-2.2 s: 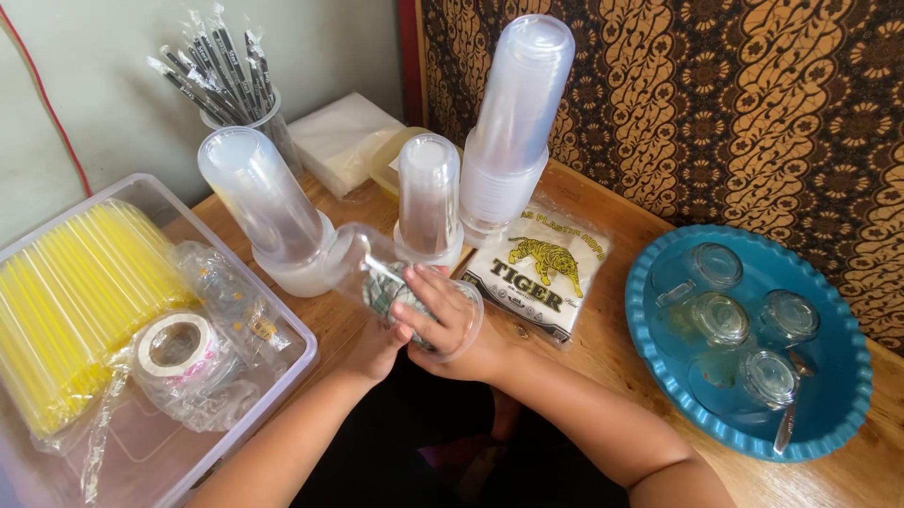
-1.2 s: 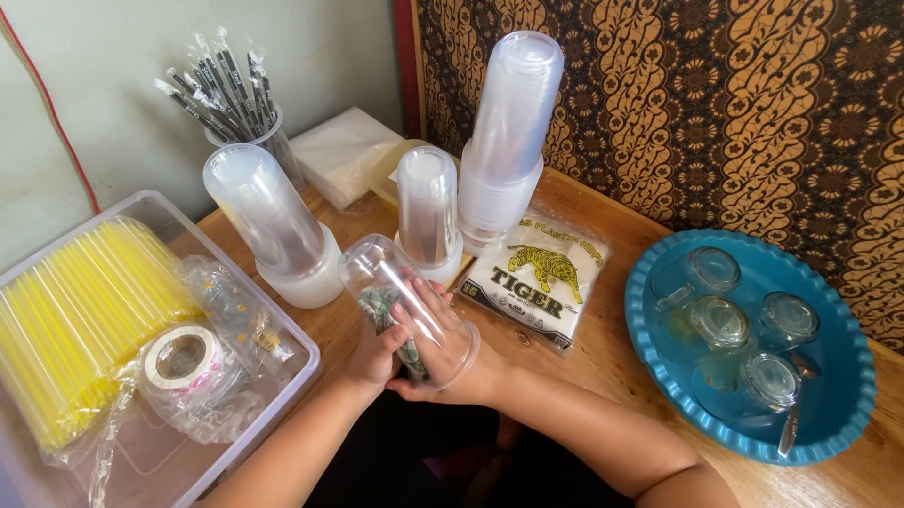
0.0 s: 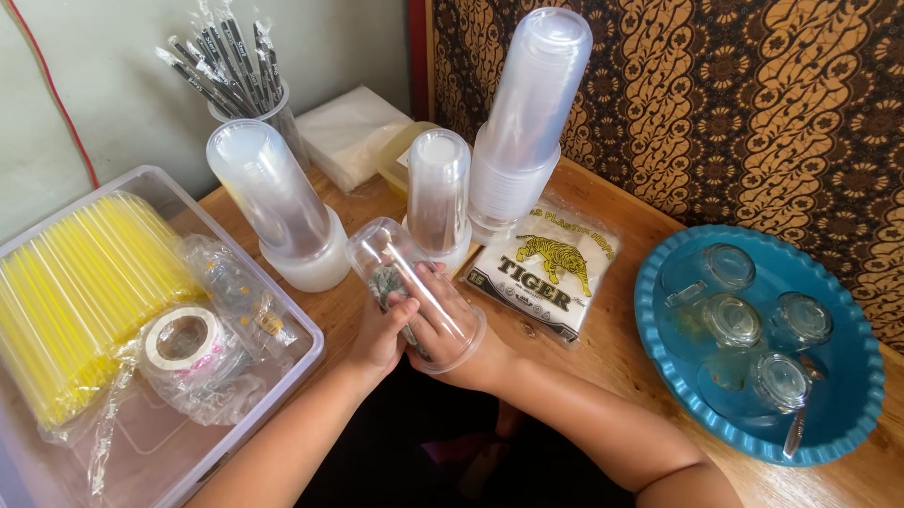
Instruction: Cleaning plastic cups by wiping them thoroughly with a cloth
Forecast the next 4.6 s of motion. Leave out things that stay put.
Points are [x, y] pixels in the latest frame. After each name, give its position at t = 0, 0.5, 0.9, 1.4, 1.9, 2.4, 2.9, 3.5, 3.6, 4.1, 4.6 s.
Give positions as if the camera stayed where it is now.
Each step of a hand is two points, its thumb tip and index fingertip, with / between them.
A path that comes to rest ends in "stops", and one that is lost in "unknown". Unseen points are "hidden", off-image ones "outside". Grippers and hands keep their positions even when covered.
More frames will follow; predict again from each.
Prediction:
clear plastic cup: [414, 294] [410, 296] [412, 294] [413, 292] [416, 283] [394, 272] [394, 277] [391, 276] [392, 275] [384, 277] [384, 284]
green checkered cloth: [397, 301] [397, 317] [394, 302] [401, 317] [413, 311] [400, 326] [391, 297] [424, 370] [425, 388] [421, 312] [427, 301]
left hand: [423, 300]/[404, 249] [402, 306]/[415, 254] [411, 301]/[405, 250] [417, 302]/[406, 246] [407, 302]/[415, 252] [391, 284]/[387, 231] [396, 286]/[380, 232] [377, 284]/[381, 241] [377, 286]/[388, 239] [372, 285]/[411, 257] [382, 302]/[377, 234]
right hand: [401, 333]/[394, 300] [388, 378]/[392, 297] [396, 340]/[393, 305] [399, 365]/[402, 292] [403, 376]/[409, 258] [398, 368]/[387, 276] [404, 325]/[376, 302] [461, 383]/[401, 354] [471, 398]/[402, 385] [448, 355]/[403, 321] [428, 326]/[415, 303]

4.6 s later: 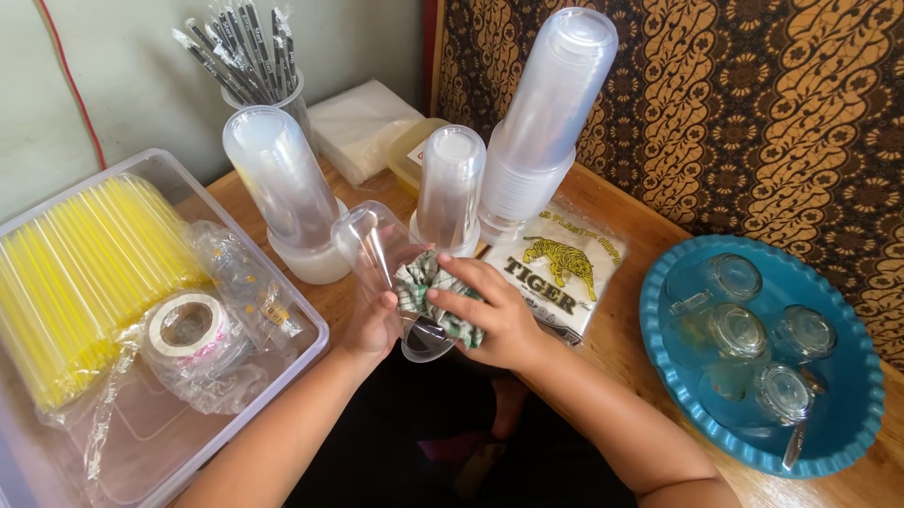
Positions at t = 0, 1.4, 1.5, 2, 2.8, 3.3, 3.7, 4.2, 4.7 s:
green checkered cloth: [436, 296] [435, 300] [439, 299] [442, 308] [456, 274] [446, 294] [455, 284] [466, 276] [458, 287]
left hand: [390, 296]/[386, 227] [381, 278]/[396, 238] [380, 282]/[406, 238] [391, 316]/[420, 239] [375, 310]/[416, 245] [404, 315]/[415, 245] [414, 320]/[422, 248] [385, 305]/[422, 249] [379, 278]/[417, 236]
right hand: [436, 321]/[424, 298] [441, 331]/[430, 309] [440, 325]/[437, 295] [454, 331]/[442, 333] [446, 310]/[458, 252] [449, 324]/[441, 310] [450, 306]/[456, 274] [449, 300]/[471, 257] [451, 313]/[462, 276]

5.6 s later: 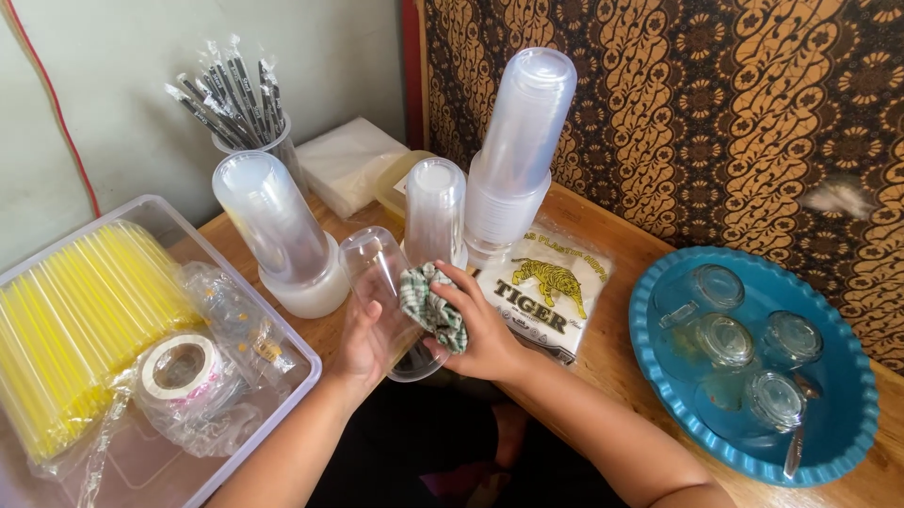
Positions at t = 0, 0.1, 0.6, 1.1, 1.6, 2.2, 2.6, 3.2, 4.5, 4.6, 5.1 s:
clear plastic cup: [391, 302] [393, 303] [391, 300] [386, 310] [390, 310] [386, 313] [392, 316] [418, 322] [440, 328] [446, 331] [402, 318]
green checkered cloth: [434, 306] [436, 305] [426, 330] [429, 316] [440, 306] [443, 314] [444, 310] [515, 265] [509, 369] [519, 367] [445, 346]
left hand: [381, 305]/[392, 269] [383, 310]/[395, 267] [389, 306]/[357, 268] [395, 323]/[369, 270] [381, 322]/[374, 267] [365, 306]/[383, 264] [381, 328]/[383, 266] [433, 346]/[403, 273] [451, 357]/[423, 290] [457, 364]/[430, 296] [424, 345]/[366, 285]
right hand: [426, 341]/[431, 283] [427, 345]/[431, 279] [437, 358]/[427, 336] [423, 348]/[426, 301] [422, 343]/[437, 276] [431, 351]/[450, 284] [428, 351]/[440, 276] [518, 316]/[512, 242] [531, 383]/[493, 372] [541, 379]/[509, 358] [465, 353]/[425, 325]

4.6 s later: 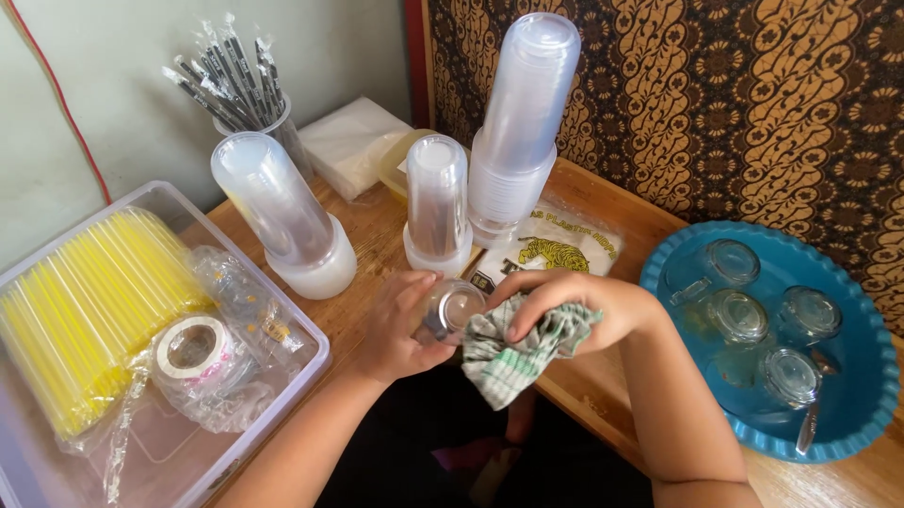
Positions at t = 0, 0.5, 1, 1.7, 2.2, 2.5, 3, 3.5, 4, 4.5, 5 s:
clear plastic cup: [449, 312] [405, 299] [357, 280] [359, 183] [406, 132] [409, 131] [421, 140] [436, 149] [439, 166] [439, 182] [435, 183]
green checkered cloth: [520, 347] [450, 327] [423, 333] [420, 327] [423, 327] stops
left hand: [462, 344]/[432, 278] [427, 326]/[367, 267] [419, 319]/[296, 261] [412, 197]/[287, 146] [459, 151]/[346, 85] [460, 146]/[356, 81] [462, 143]/[373, 90] [471, 156]/[397, 103] [469, 163]/[406, 116] [469, 178]/[407, 129] [467, 186]/[404, 129]
right hand: [543, 358]/[509, 338] [469, 333]/[429, 306] [441, 354]/[406, 305] [436, 359]/[403, 301] [437, 357]/[405, 300] [436, 355]/[405, 297] [437, 356]/[406, 299] [439, 354]/[408, 299] [435, 357]/[407, 298] stops

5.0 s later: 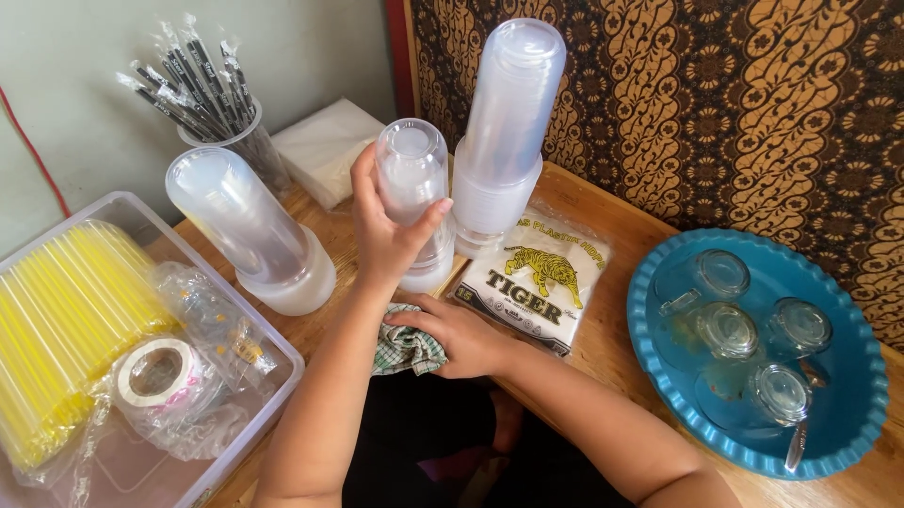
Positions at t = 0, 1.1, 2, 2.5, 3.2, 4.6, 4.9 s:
green checkered cloth: [408, 344] [408, 346] [372, 348] [289, 331] [294, 344] stops
clear plastic cup: [240, 216] [240, 216] [240, 216] [235, 215] [226, 219] [217, 219] [214, 218]
left hand: [446, 200]/[377, 139] [447, 206]/[363, 144] [276, 199]/[158, 172] [300, 226]/[232, 185] [286, 230]/[232, 195] [279, 213]/[203, 196] [279, 206]/[204, 195]
right hand: [415, 382]/[388, 317] [417, 377]/[388, 316] [421, 363]/[379, 325] [300, 340]/[327, 285] [271, 309]/[278, 190] [244, 311]/[275, 211] [246, 312]/[284, 205]

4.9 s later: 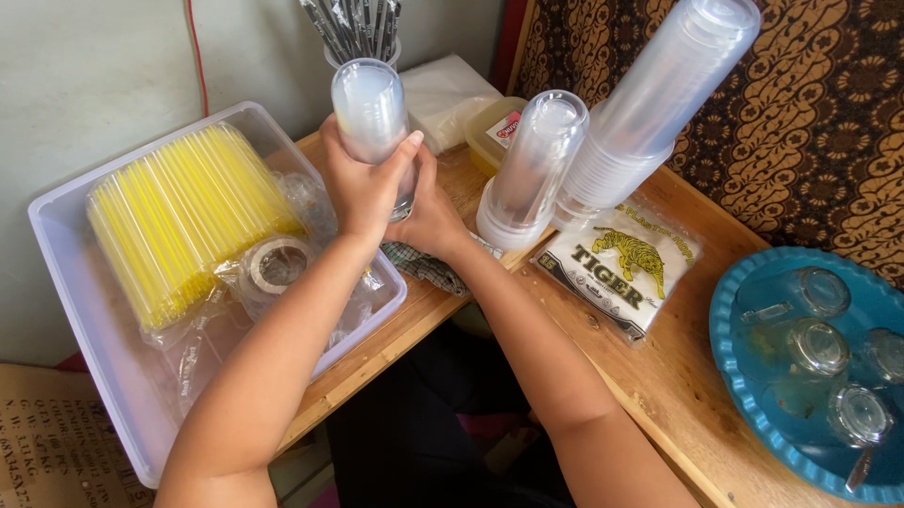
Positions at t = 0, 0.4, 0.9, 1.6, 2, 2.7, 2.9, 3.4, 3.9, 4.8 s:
green checkered cloth: [429, 267] [429, 267] [429, 267] [429, 267] [435, 266] [570, 269] [574, 273] [526, 270] [526, 273] [516, 277]
clear plastic cup: [374, 134] [376, 132] [374, 127] [253, 69] [282, 150] [431, 210] [474, 229] [473, 243] [484, 238] [493, 248]
left hand: [420, 138]/[356, 115] [420, 134]/[354, 112] [419, 126]/[350, 104] [310, 71]/[236, 34] [299, 164]/[264, 111] [404, 216]/[419, 173] [436, 234]/[477, 196] [488, 289]/[480, 233] [500, 288]/[494, 242] [508, 279]/[511, 237]
right hand: [366, 232]/[413, 141] [367, 232]/[420, 137] [367, 230]/[425, 130] [403, 253]/[437, 170] [433, 306]/[422, 256] [544, 291]/[541, 244] [536, 296]/[532, 249] [519, 284]/[501, 257] [481, 340]/[506, 237] [478, 335]/[498, 249]

